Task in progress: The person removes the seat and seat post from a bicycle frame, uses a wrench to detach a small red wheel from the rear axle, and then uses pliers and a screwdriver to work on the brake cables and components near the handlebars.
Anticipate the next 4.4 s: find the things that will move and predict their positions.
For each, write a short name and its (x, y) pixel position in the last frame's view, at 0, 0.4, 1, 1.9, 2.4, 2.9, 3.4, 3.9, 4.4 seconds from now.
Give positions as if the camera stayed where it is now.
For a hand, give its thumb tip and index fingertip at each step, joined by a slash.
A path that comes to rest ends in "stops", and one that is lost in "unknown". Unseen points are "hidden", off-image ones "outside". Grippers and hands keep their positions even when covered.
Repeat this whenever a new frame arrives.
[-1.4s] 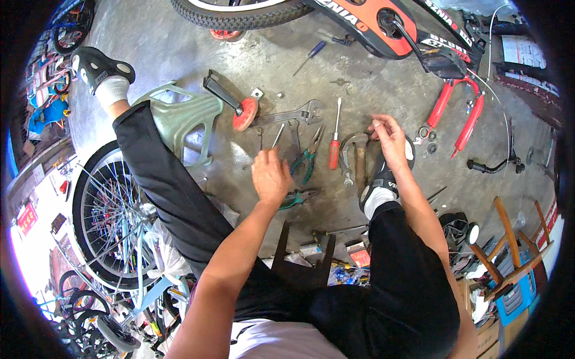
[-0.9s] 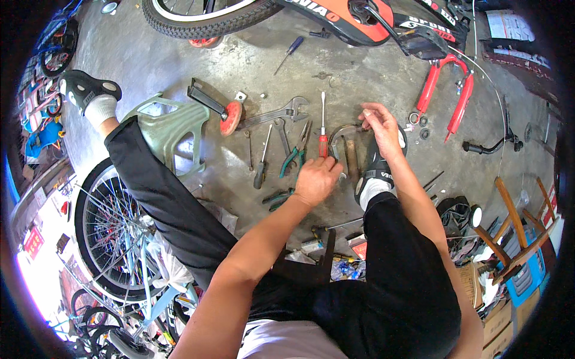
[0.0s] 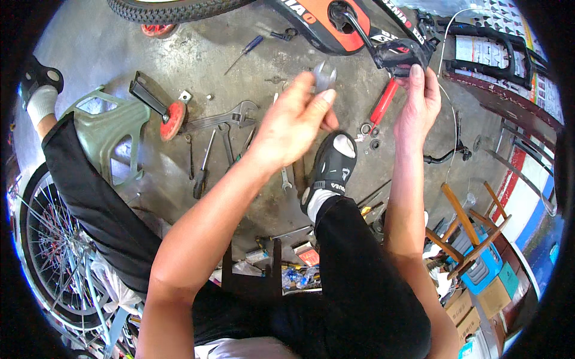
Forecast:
silver open-end wrench: (320, 88) (351, 79) (368, 77) (367, 75) (368, 78) (370, 78) (364, 89) stops
left hand: (325, 107)/(323, 106) (347, 84)/(345, 90) (368, 81)/(363, 92) (365, 80)/(358, 94) (371, 88)/(360, 96) (367, 79)/(366, 96) (346, 107)/(344, 120) (365, 50)/(374, 33) (366, 53)/(370, 47)
right hand: (412, 68)/(414, 59) (420, 66)/(410, 58) (414, 64)/(406, 57) (408, 65)/(403, 60) (407, 66)/(405, 61) (397, 66)/(406, 62) (368, 82)/(354, 86) (373, 82)/(358, 86) (377, 78)/(358, 84)

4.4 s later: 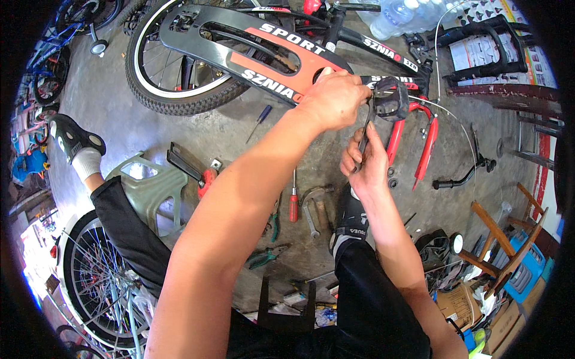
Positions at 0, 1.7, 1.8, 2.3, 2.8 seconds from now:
silver open-end wrench: (364, 136) (366, 158) (354, 157) hidden hidden
right hand: (373, 126)/(357, 136) (368, 140)/(359, 151) (375, 137)/(367, 147) (392, 119)/(391, 134) (392, 135)/(391, 142)

